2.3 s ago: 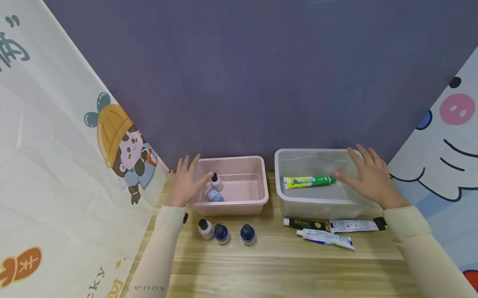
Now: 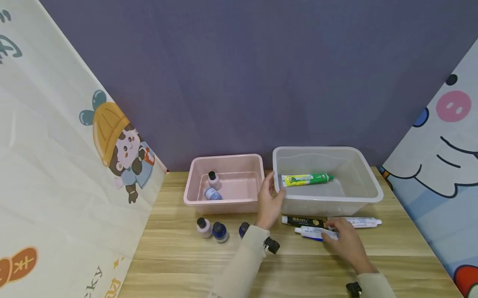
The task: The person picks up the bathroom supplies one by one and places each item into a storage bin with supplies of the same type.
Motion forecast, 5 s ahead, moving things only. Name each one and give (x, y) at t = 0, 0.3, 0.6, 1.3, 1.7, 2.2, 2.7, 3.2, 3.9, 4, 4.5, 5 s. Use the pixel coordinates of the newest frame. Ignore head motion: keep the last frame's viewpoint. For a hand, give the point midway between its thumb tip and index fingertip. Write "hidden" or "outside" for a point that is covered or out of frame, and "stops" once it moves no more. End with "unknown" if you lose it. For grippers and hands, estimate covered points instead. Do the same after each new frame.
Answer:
white and blue toothpaste tube: (321, 234) (322, 234) (322, 234) (321, 234) (321, 236) (321, 237) (321, 238) (320, 238) (321, 236) (322, 235) (324, 229) (326, 224)
right hand: (328, 232) (327, 235) (326, 237) (327, 236) (329, 240) (329, 242) (327, 242) (328, 242) (330, 241) (330, 240) (333, 233) (335, 227)

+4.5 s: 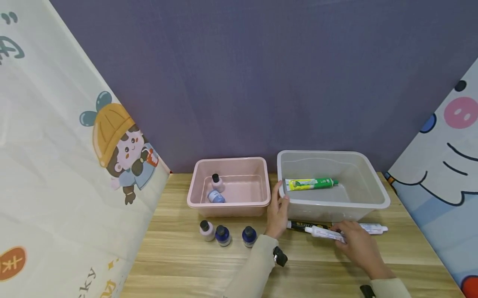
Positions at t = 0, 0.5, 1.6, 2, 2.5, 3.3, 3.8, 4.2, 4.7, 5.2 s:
white and blue toothpaste tube: (330, 234) (332, 230) (339, 216) (343, 208) (342, 200) (338, 185) (337, 180) (334, 176) (330, 172) (326, 171)
right hand: (338, 239) (341, 233) (349, 219) (353, 212) (354, 203) (350, 187) (347, 183) (346, 180) (341, 174) (336, 172)

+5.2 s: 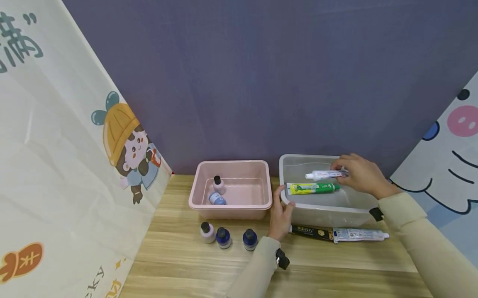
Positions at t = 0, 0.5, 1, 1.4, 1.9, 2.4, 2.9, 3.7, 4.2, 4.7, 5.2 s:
white and blue toothpaste tube: (328, 175) (322, 182) (318, 184) (316, 185) (315, 186) (314, 187) (313, 188) (312, 190) (312, 192) (312, 212) (312, 212)
right hand: (338, 177) (333, 183) (330, 185) (328, 187) (327, 187) (326, 188) (325, 189) (324, 190) (324, 189) (324, 185) (326, 180)

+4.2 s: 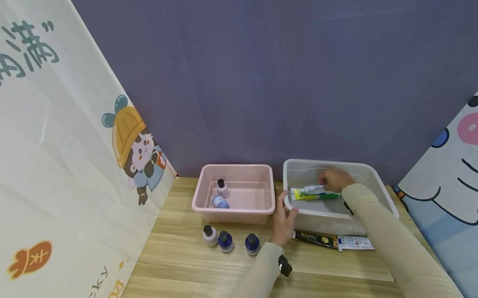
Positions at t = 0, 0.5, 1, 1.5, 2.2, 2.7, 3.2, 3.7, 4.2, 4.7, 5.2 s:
white and blue toothpaste tube: (315, 190) (317, 209) stops
right hand: (327, 187) (327, 183) (328, 178) (336, 188) (350, 216) (336, 237) (326, 241) (320, 242) stops

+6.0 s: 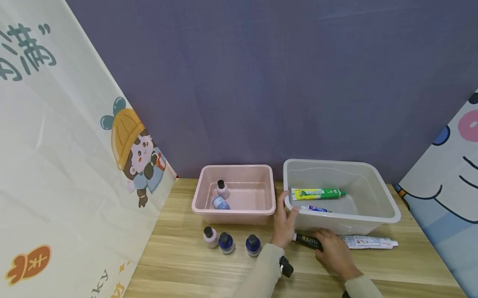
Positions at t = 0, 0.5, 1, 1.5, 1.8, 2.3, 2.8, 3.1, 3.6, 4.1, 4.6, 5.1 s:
black toothpaste tube: (314, 243) (315, 243) (318, 244) (323, 243) (329, 241) (333, 239) (336, 237) (338, 234) (342, 231) (344, 225) (349, 220) (353, 215)
right hand: (319, 246) (320, 245) (323, 247) (328, 248) (334, 246) (339, 244) (343, 241) (345, 239) (348, 234) (353, 228) (358, 224) (362, 220)

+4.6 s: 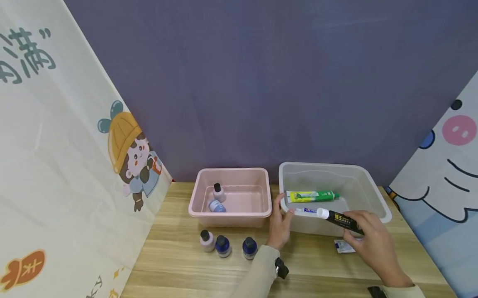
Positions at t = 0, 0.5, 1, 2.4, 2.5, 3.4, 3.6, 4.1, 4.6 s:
black toothpaste tube: (343, 220) (346, 215) (346, 212) (342, 200) (341, 198) (342, 186) (339, 185) (333, 180) (329, 178)
right hand: (351, 224) (355, 220) (355, 216) (351, 202) (350, 201) (350, 189) (347, 188) (342, 182) (337, 180)

